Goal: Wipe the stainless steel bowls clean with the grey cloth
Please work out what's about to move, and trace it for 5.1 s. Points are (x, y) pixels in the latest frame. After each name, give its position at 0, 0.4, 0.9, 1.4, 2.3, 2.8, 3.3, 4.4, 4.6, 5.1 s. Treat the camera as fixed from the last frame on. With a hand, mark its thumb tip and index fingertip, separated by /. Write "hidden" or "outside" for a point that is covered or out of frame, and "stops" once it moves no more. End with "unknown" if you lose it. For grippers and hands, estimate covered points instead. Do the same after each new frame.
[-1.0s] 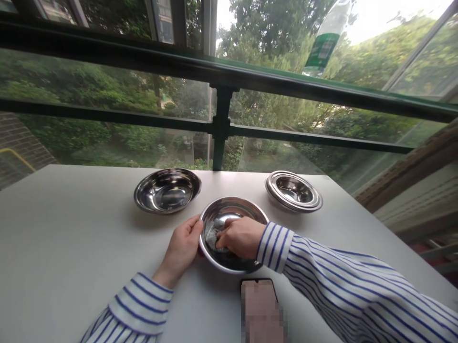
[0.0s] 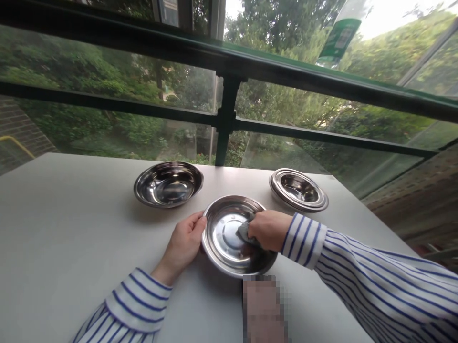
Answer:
grey cloth: (245, 232) (217, 239) (241, 246) (226, 239) (226, 209) (220, 236) hidden (222, 235) (215, 238) (219, 195)
right hand: (259, 238)/(257, 242) (228, 250)/(222, 255) (254, 252)/(247, 258) (231, 252)/(225, 259) (230, 226)/(227, 227) (229, 248)/(224, 254) unknown

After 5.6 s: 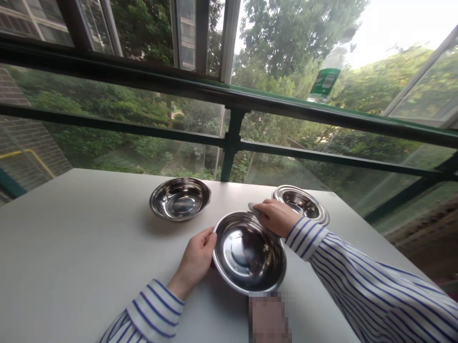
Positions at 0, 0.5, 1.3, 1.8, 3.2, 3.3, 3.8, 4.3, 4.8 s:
stainless steel bowl: (249, 252) (249, 254) (247, 253) (247, 254) (243, 234) (240, 233) (244, 233) stops
grey cloth: (255, 210) (227, 211) (219, 216) (276, 236) (220, 244) (225, 243) (270, 240) (298, 229) (286, 222)
left hand: (220, 233)/(227, 231) (220, 232)/(227, 230) (220, 232)/(226, 230) (219, 232)/(224, 231) (210, 226)/(217, 235) (210, 226)/(216, 235) (242, 244)/(236, 229) (301, 235)/(292, 211) (266, 196)/(264, 195)
right hand: (261, 214)/(253, 211) (233, 219)/(225, 219) (226, 224)/(219, 222) (271, 229)/(262, 226) (223, 264)/(216, 262) (235, 262)/(222, 258) (277, 244)/(271, 217) (314, 236)/(302, 205) (309, 241)/(301, 209)

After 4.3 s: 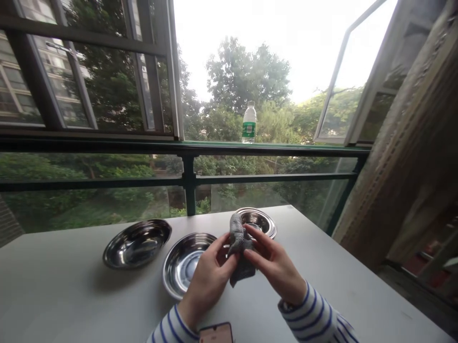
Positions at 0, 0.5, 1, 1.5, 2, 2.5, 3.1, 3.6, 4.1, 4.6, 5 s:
grey cloth: (239, 249) (237, 245) (244, 253) (256, 250) (230, 256) (222, 255) (250, 251) (235, 256) (232, 248) (241, 252) (237, 238)
left hand: (240, 254)/(238, 234) (215, 224)/(216, 223) (219, 221)/(219, 219) (235, 237)/(227, 223) (220, 231)/(226, 233) (218, 221)/(218, 222) (237, 238)/(239, 227) (222, 225)/(227, 232) (222, 226)/(237, 231) (226, 234)/(237, 232) (209, 264)/(210, 256)
right hand: (245, 252)/(242, 227) (259, 259)/(252, 229) (269, 232)/(265, 232) (267, 206)/(264, 198) (258, 214)/(252, 205) (248, 238)/(234, 221) (242, 227)/(234, 221) (238, 233)/(228, 226) (243, 255)/(231, 241) (236, 259)/(238, 232) (243, 258)/(233, 247)

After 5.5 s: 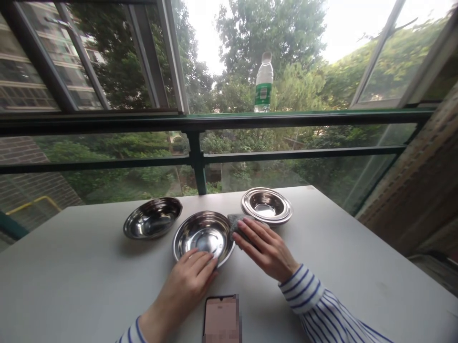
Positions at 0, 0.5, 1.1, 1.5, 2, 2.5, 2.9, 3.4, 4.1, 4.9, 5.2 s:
stainless steel bowl: (204, 241) (203, 235) (199, 225) (198, 222) (193, 220) (194, 207) (197, 209) (203, 213) (200, 213) (195, 212) (195, 211)
grey cloth: (238, 226) (248, 239) (251, 233) (253, 233) (219, 232) (208, 216) (212, 217) (210, 222) (224, 216) (216, 220) (211, 221)
left hand: (214, 269)/(220, 262) (209, 262)/(215, 255) (194, 220)/(196, 217) (184, 213)/(184, 213) (191, 225)/(194, 218) (198, 207)/(202, 202) (202, 211)/(206, 204) (206, 213)/(211, 206) (206, 212)/(210, 206) (201, 209)/(204, 204) (201, 210)/(203, 203)
right hand: (246, 245)/(233, 235) (249, 236)/(245, 220) (259, 222)/(253, 213) (262, 222)/(255, 215) (227, 242)/(218, 225) (210, 228)/(200, 215) (216, 227)/(206, 214) (216, 229)/(208, 219) (224, 217)/(216, 205) (216, 232)/(207, 216) (213, 234)/(204, 218)

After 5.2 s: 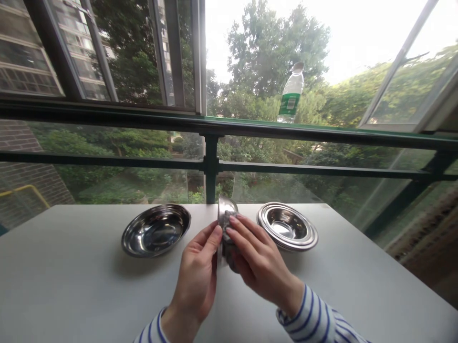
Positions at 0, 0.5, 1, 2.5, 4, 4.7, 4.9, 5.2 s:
stainless steel bowl: (228, 234) (229, 235) (228, 234) (246, 238) (235, 240) (232, 237) (237, 234) (237, 236)
grey cloth: (231, 241) (233, 238) (234, 239) (259, 233) (250, 241) (240, 245) (246, 244) (239, 242)
left hand: (222, 227)/(222, 218) (225, 230)/(226, 219) (225, 229)/(229, 220) (241, 245)/(253, 241) (232, 236)/(241, 238) (227, 233)/(237, 230) (236, 241)/(246, 235) (233, 238)/(242, 231)
right hand: (233, 257)/(223, 236) (238, 257)/(225, 236) (232, 267)/(220, 251) (259, 235)/(248, 219) (253, 244)/(241, 223) (245, 259)/(233, 235) (251, 253)/(238, 231) (245, 262)/(231, 240)

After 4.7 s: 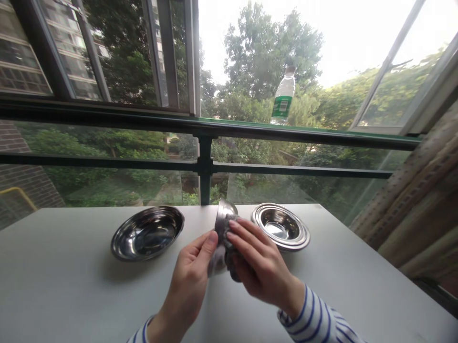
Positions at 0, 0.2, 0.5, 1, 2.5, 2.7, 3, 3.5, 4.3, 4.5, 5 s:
stainless steel bowl: (224, 239) (230, 236) (229, 237) (230, 238) (205, 234) (212, 236) (208, 234) (215, 234) (226, 236) (230, 241) (231, 246)
grey cloth: (233, 247) (238, 246) (231, 244) (232, 245) (219, 252) (223, 247) (221, 250) (224, 249) (230, 243) (246, 240) (251, 243)
left hand: (220, 235)/(229, 232) (228, 243)/(239, 237) (225, 240)/(235, 233) (226, 239)/(236, 240) (197, 224)/(203, 222) (205, 225)/(209, 225) (203, 225)/(207, 225) (209, 227)/(213, 232) (222, 238)/(230, 235) (225, 239)/(234, 243) (226, 239)/(228, 257)
right hand: (237, 261)/(225, 237) (243, 255)/(230, 233) (237, 264)/(223, 242) (238, 261)/(225, 241) (217, 288)/(201, 276) (220, 280)/(207, 263) (221, 283)/(206, 270) (222, 286)/(207, 273) (236, 268)/(223, 251) (248, 251)/(236, 231) (253, 243)/(241, 227)

